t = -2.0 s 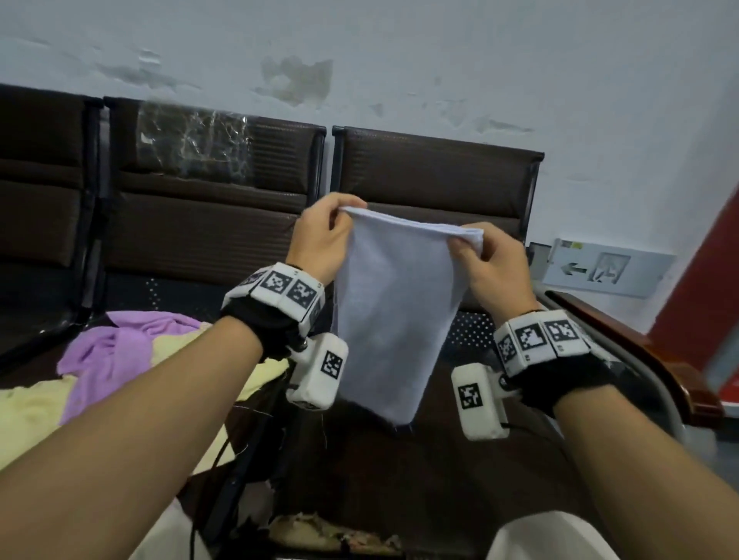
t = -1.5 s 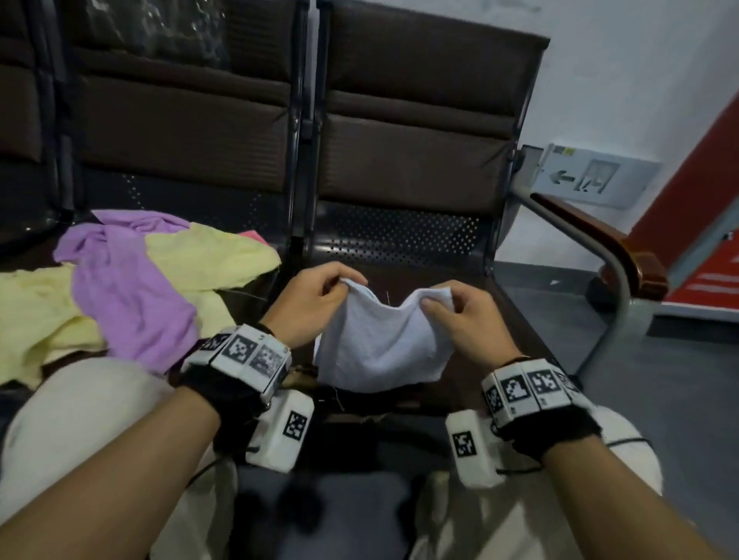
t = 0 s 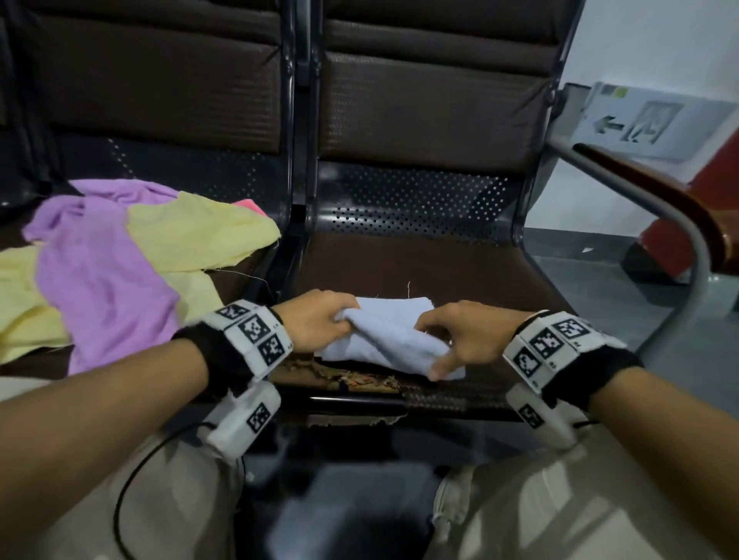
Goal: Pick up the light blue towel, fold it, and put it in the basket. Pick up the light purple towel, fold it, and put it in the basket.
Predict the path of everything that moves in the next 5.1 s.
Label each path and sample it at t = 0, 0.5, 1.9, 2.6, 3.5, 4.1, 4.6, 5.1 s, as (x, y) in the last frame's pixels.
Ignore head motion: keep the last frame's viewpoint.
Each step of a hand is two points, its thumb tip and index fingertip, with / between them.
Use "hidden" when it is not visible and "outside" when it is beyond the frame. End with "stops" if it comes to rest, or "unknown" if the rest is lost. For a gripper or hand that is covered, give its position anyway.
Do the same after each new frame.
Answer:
light blue towel: (387, 335) (377, 303) outside outside outside hidden hidden hidden
light purple towel: (102, 283) (102, 283) (102, 283) (102, 283) (102, 283) (102, 283) (78, 256) (127, 268)
left hand: (351, 322)/(354, 328) (336, 297)/(341, 297) (627, 260)/(610, 226) outside (671, 461)/(682, 473) (269, 249)/(277, 256) (150, 305)/(149, 293) (185, 224)/(174, 227)
right hand: (426, 369)/(414, 337) (414, 301)/(411, 291) outside outside (709, 503)/(697, 489) (338, 233)/(335, 237) (199, 289)/(201, 290) (184, 236)/(194, 245)

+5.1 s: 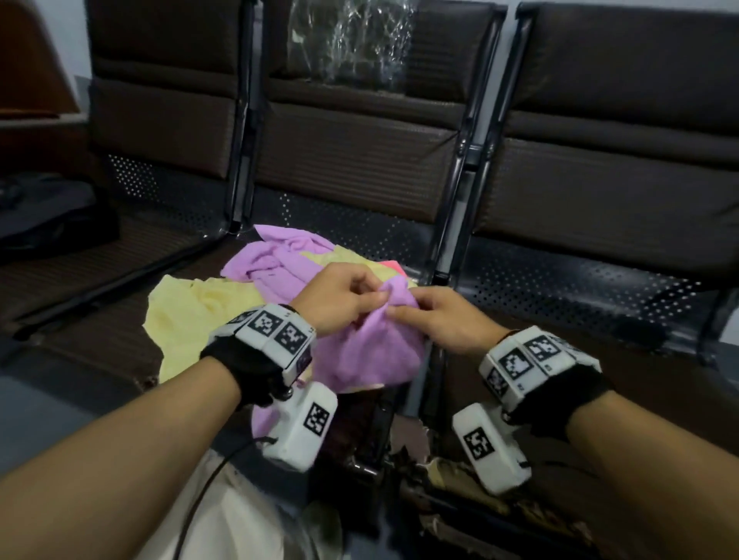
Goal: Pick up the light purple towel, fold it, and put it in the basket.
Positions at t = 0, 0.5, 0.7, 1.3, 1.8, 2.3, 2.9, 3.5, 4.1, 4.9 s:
light purple towel: (360, 344) (621, 440) (630, 404) (641, 426) (564, 444) (566, 452) (659, 425) (559, 442) (615, 455) outside
left hand: (389, 297)/(383, 300) (543, 359)/(535, 356) (505, 374)/(508, 348) (567, 389)/(555, 372) (480, 413)/(474, 395) (494, 413)/(490, 402) (548, 398)/(540, 388) (480, 397)/(477, 378) (541, 395)/(506, 386) (583, 253)/(559, 284)
right hand: (388, 310)/(388, 316) (574, 336)/(575, 332) (595, 342)/(584, 337) (590, 391)/(603, 389) (540, 431)/(535, 400) (524, 426)/(529, 431) (591, 351)/(588, 360) (544, 420)/(532, 395) (550, 388)/(572, 384) (695, 332)/outside

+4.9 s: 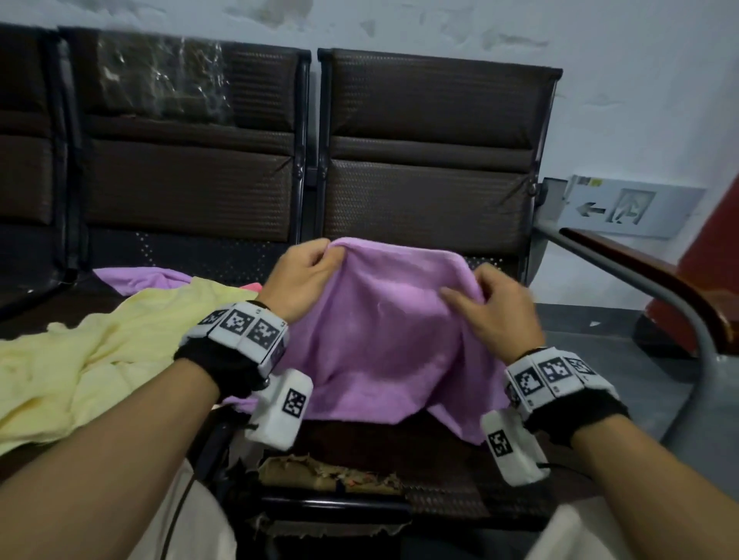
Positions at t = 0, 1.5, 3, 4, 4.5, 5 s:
light purple towel: (381, 335) (370, 384) (350, 364) (341, 356) (330, 363) (339, 369)
left hand: (342, 247)/(332, 276) (369, 314)/(366, 328) (341, 323)/(330, 309) (312, 285)/(314, 280) (321, 266)/(318, 295) (327, 295)/(332, 292)
right hand: (440, 295)/(469, 302) (439, 396)/(457, 388) (388, 290)/(391, 268) (362, 298)/(366, 291) (328, 331)/(349, 335) (334, 302)/(334, 303)

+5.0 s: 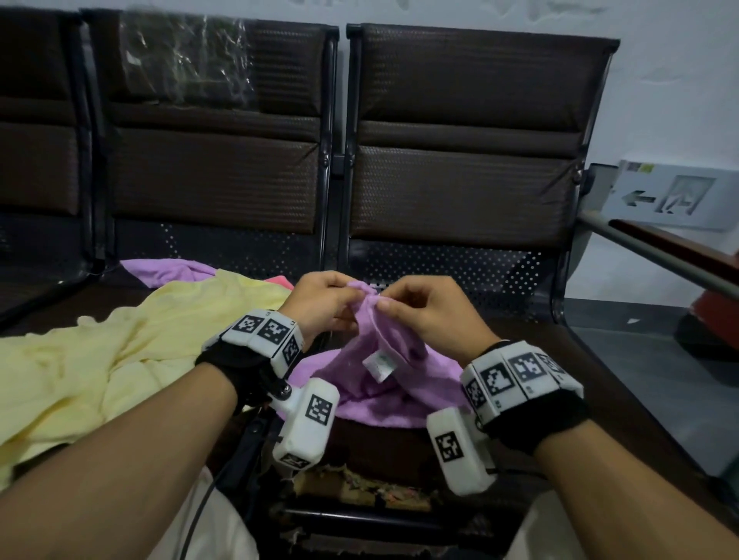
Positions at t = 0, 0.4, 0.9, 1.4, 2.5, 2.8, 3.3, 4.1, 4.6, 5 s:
light purple towel: (379, 375) (378, 377) (374, 376) (363, 367) (386, 377) (389, 357) (426, 288) (401, 399) (400, 400) (393, 422)
left hand: (363, 294)/(369, 291) (378, 303)/(383, 303) (364, 292)/(377, 301) (291, 280)/(300, 280) (268, 268)/(283, 273) (249, 269)/(268, 271) (204, 112)/(221, 116) (290, 267)/(301, 263) (347, 265)/(357, 268) (365, 285)/(372, 289)
right hand: (375, 303)/(375, 305) (371, 298)/(380, 303) (372, 291)/(380, 299) (421, 371)/(459, 392) (484, 341)/(500, 353) (521, 293)/(523, 292) (636, 140)/(628, 137) (523, 280)/(521, 286) (442, 271)/(442, 277) (405, 297)/(405, 302)

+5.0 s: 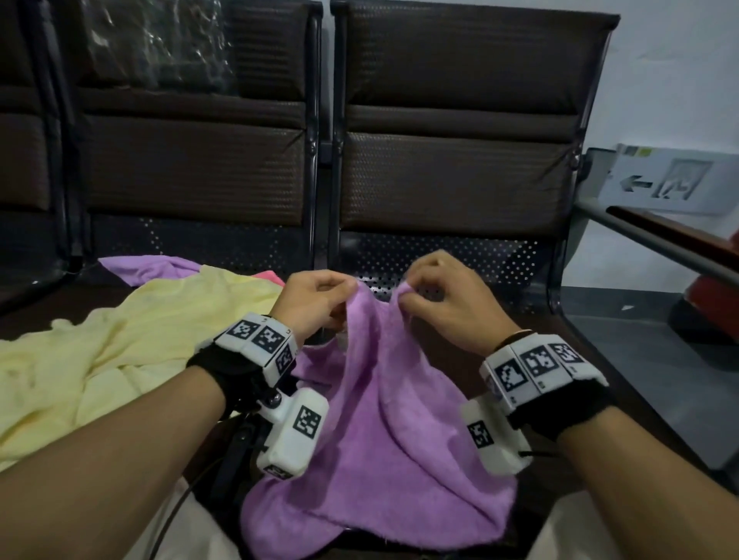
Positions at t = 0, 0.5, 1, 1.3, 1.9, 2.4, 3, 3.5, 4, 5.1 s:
light purple towel: (387, 427) (384, 435) (388, 432) (386, 431) (396, 419) (419, 343) (453, 157) (453, 459) (438, 431) (436, 434)
left hand: (355, 282)/(362, 286) (381, 294)/(391, 294) (357, 293)/(386, 294) (351, 290)/(372, 298) (377, 281)/(377, 266) (354, 173)/(346, 176) (386, 24)/(392, 50) (392, 384)/(398, 398) (390, 360)/(395, 344) (403, 436)/(394, 442)
right hand: (397, 295)/(397, 300) (379, 307)/(390, 304) (382, 332)/(402, 333) (411, 352)/(429, 352) (467, 311)/(470, 323) (513, 151)/(515, 160) (551, 48)/(559, 56) (514, 395)/(525, 424) (487, 365)/(496, 382) (484, 494)/(469, 430)

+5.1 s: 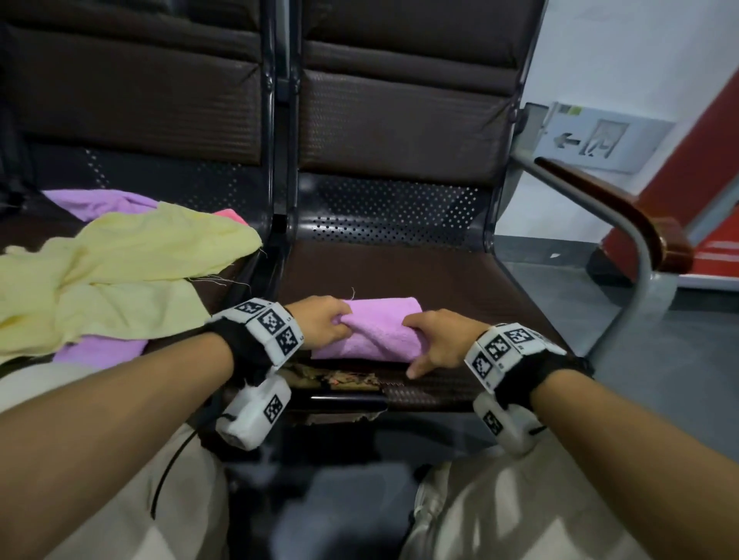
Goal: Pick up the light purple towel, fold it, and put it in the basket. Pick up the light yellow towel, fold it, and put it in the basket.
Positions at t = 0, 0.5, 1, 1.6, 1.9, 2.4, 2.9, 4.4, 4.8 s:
light purple towel: (375, 329) (371, 310) (372, 326) (401, 258) (533, 206) (724, 510) outside hidden hidden
left hand: (349, 331)/(341, 334) (341, 293)/(341, 293) (344, 315)/(348, 312) (410, 282)/(397, 262) (492, 225)/(481, 215) (666, 498)/(634, 468) outside (162, 295)/(164, 275) (129, 317)/(132, 308)
right hand: (408, 368)/(402, 328) (395, 297)/(395, 283) (389, 311)/(405, 308) (422, 231)/(435, 196) (595, 165)/(618, 137) outside outside (222, 271)/(229, 267) (180, 330)/(186, 311)

